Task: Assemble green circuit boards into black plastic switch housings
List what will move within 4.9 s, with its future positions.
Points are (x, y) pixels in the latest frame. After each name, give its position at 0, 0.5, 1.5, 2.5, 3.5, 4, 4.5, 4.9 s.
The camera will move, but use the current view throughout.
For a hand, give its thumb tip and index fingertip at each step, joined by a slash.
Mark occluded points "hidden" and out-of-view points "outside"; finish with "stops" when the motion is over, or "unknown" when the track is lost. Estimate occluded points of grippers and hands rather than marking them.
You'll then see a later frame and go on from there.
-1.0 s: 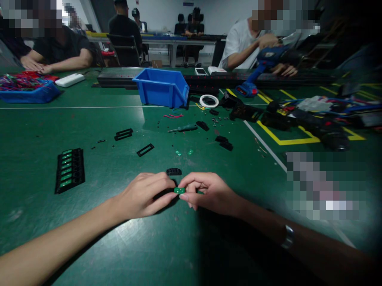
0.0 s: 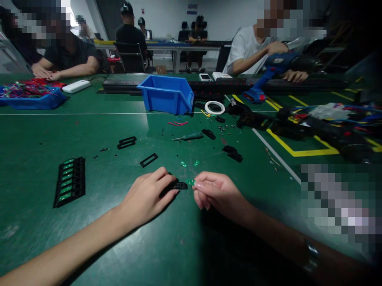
small green circuit board: (190, 183) (181, 159) (189, 162) (183, 160) (183, 164) (183, 168) (179, 164) (181, 167)
black plastic switch housing: (180, 186) (176, 159) (173, 157) (172, 158) (173, 159) stops
left hand: (176, 191)/(176, 185) (173, 166)/(176, 162) (171, 164)/(173, 159) (171, 164)/(174, 161) stops
right hand: (194, 182)/(194, 190) (184, 156)/(186, 166) (190, 159)/(193, 164) (184, 160)/(180, 160) stops

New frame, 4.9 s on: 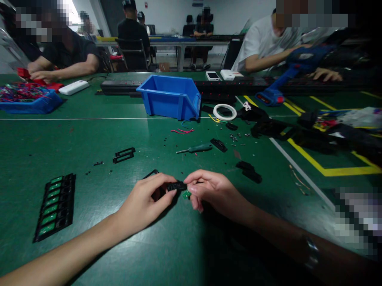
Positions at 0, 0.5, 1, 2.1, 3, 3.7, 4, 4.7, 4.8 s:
small green circuit board: (187, 195) (189, 198) (186, 195) (175, 210) (179, 214) hidden hidden (186, 190) (186, 191)
right hand: (189, 186)/(185, 184) (191, 189)/(186, 189) (190, 190)/(186, 188) (179, 222)/(178, 213) (183, 220)/(176, 214) (188, 217)/(180, 216) (189, 212)/(183, 210) (191, 191)/(185, 189) (193, 191)/(185, 190)

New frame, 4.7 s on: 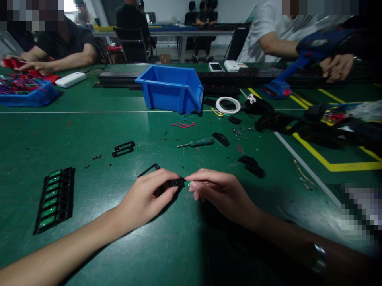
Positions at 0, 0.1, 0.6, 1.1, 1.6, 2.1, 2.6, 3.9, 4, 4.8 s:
small green circuit board: (187, 184) (187, 185) (186, 187) (185, 189) (185, 191) (184, 192) stops
black plastic switch housing: (176, 183) (176, 184) (177, 187) (177, 189) (178, 191) (178, 193) stops
left hand: (176, 189)/(182, 183) (176, 191)/(183, 184) (177, 194)/(182, 187) (177, 195)/(181, 188) (180, 198)/(187, 189) (180, 200)/(187, 191) stops
right hand: (193, 185)/(186, 183) (194, 186)/(186, 184) (192, 186)/(184, 177) (192, 188)/(185, 186) (191, 190)/(184, 185) (190, 193)/(182, 185) (192, 193)/(182, 182) (190, 194)/(181, 187) (190, 195)/(181, 188) (192, 197)/(182, 184)

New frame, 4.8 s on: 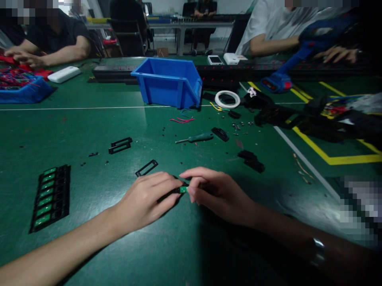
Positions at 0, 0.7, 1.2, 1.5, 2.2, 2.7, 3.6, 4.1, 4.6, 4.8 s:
small green circuit board: (183, 190) (183, 190) (183, 191) (183, 191) (182, 190) (182, 189) (182, 187) (181, 189) (181, 185) (178, 182)
black plastic switch housing: (177, 191) (177, 190) (177, 191) (177, 192) (176, 192) (176, 190) (177, 187) (177, 188) (179, 184) (177, 182)
left hand: (178, 197)/(186, 188) (178, 197)/(185, 188) (178, 197)/(186, 188) (180, 200)/(187, 188) (179, 199)/(188, 190) (178, 198)/(186, 191) (178, 195)/(185, 187) (178, 197)/(186, 187) (177, 192)/(184, 180) (175, 188)/(179, 177)
right hand: (190, 192)/(180, 180) (190, 193)/(180, 178) (189, 193)/(179, 179) (189, 192)/(179, 181) (189, 192)/(179, 184) (187, 195)/(183, 188) (189, 194)/(185, 189) (189, 192)/(185, 190) (192, 183)/(187, 173) (192, 181)/(189, 176)

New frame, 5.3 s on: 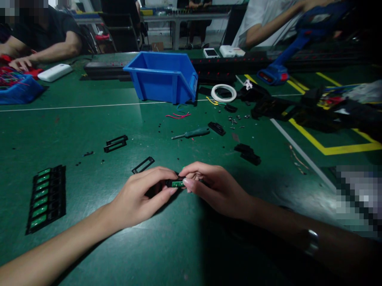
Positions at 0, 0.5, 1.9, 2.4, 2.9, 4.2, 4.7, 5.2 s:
left hand: (173, 192)/(179, 180) (175, 196)/(182, 185) (176, 197)/(180, 180) (178, 203)/(181, 179) (178, 203)/(177, 181) (171, 199)/(174, 184) stops
right hand: (186, 184)/(179, 179) (185, 183)/(181, 184) (185, 180)/(178, 173) (184, 191)/(172, 176) (184, 211)/(170, 183) (184, 208)/(174, 184) stops

